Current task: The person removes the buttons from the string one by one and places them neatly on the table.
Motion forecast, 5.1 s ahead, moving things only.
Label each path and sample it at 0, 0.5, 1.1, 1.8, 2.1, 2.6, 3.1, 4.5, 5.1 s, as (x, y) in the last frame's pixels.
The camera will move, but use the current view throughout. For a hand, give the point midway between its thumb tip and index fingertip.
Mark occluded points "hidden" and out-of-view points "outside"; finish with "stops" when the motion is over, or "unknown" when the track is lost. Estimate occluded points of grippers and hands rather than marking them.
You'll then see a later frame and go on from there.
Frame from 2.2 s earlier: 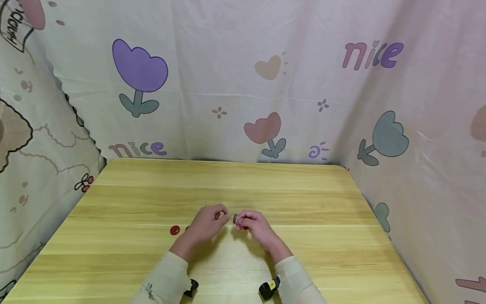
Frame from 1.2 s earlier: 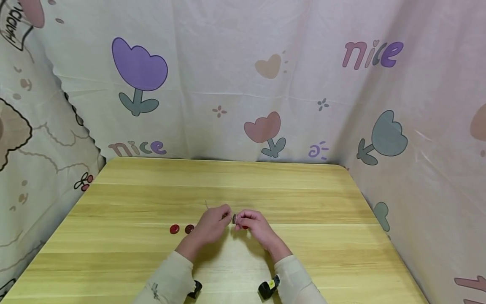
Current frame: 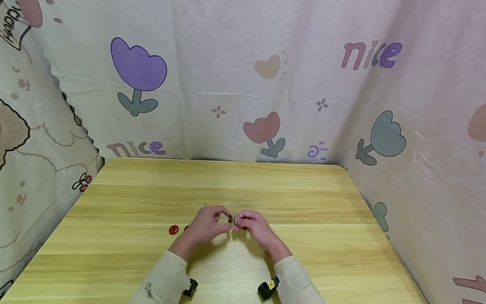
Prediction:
dark brown button: (230, 220) (226, 218) (220, 215) (209, 211) (204, 211) (195, 208) (187, 207) (166, 206) (159, 214)
thin string with buttons: (233, 220) (231, 219) (228, 217) (222, 215) (220, 215) (215, 213) (211, 213) (205, 212) (210, 222)
left hand: (227, 224) (223, 223) (215, 219) (205, 216) (199, 215) (189, 212) (181, 211) (161, 209) (153, 217)

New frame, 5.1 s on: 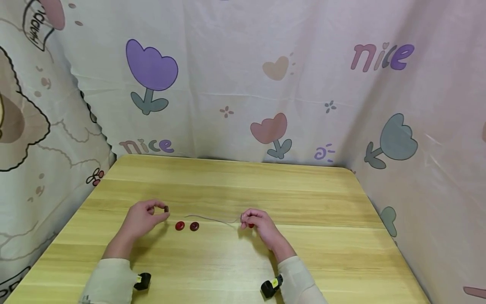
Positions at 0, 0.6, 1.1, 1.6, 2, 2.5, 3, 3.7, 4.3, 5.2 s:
dark brown button: (166, 209) (166, 220) (166, 223) stops
thin string with buttons: (215, 220) (214, 220) (215, 220) (215, 219) (215, 220) (215, 220) (215, 220) (217, 220) (224, 222) (237, 220)
left hand: (160, 213) (160, 224) (161, 228) (161, 229) (160, 229) (163, 224) (171, 215) (191, 208) (210, 212) (230, 222)

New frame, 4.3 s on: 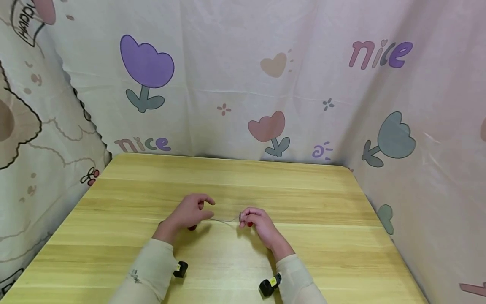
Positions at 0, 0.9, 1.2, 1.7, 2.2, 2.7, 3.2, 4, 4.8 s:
pale pink button: hidden (240, 216) (240, 217) (240, 217) (240, 216) (238, 217) (231, 214) (220, 210) (205, 206)
thin string with buttons: (222, 221) (235, 219) (237, 218) (236, 216) (237, 215) (240, 217) (236, 216) (231, 214) (224, 211)
left hand: (208, 211) (228, 221) (231, 222) (228, 217) (237, 218) (235, 221) (227, 219) (214, 214) (200, 209)

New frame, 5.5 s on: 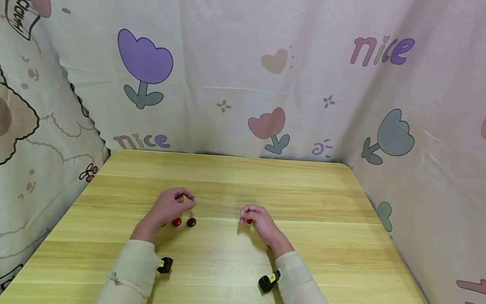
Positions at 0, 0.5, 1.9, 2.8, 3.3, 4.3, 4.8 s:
pale pink button: (194, 200) (186, 200) (176, 206) (183, 225) (188, 231) (188, 237) (188, 238)
thin string with buttons: (218, 207) (214, 207) (214, 215) stops
left hand: (187, 204) (179, 203) (169, 210) (178, 231) (182, 236) (184, 241) (187, 233)

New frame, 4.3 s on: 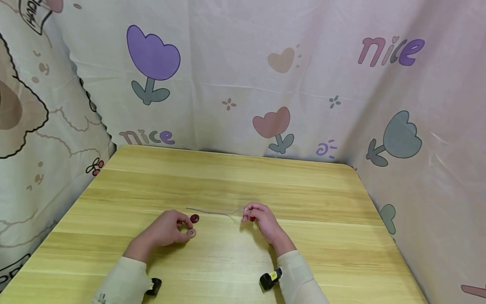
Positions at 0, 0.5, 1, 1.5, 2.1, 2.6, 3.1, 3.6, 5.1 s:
thin string with buttons: (216, 213) (216, 213) (224, 213) (233, 213) (241, 211) (238, 208) (235, 209) stops
left hand: (186, 236) (190, 228) (209, 208) (222, 210) (232, 215) (228, 208) (227, 208) (225, 209) (223, 211)

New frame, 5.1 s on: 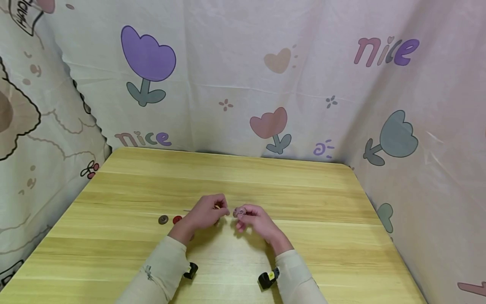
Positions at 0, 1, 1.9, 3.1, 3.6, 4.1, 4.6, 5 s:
pale pink button: (238, 212) (235, 214) (232, 214) (213, 207) (206, 205) (200, 203) (194, 202) (189, 201)
thin string with buttons: (232, 212) (238, 214) (235, 214) (226, 212) (222, 211) (220, 210) (217, 208) (215, 207)
left hand: (221, 213) (230, 219) (229, 220) (209, 211) (202, 209) (196, 207) (190, 206) (184, 205)

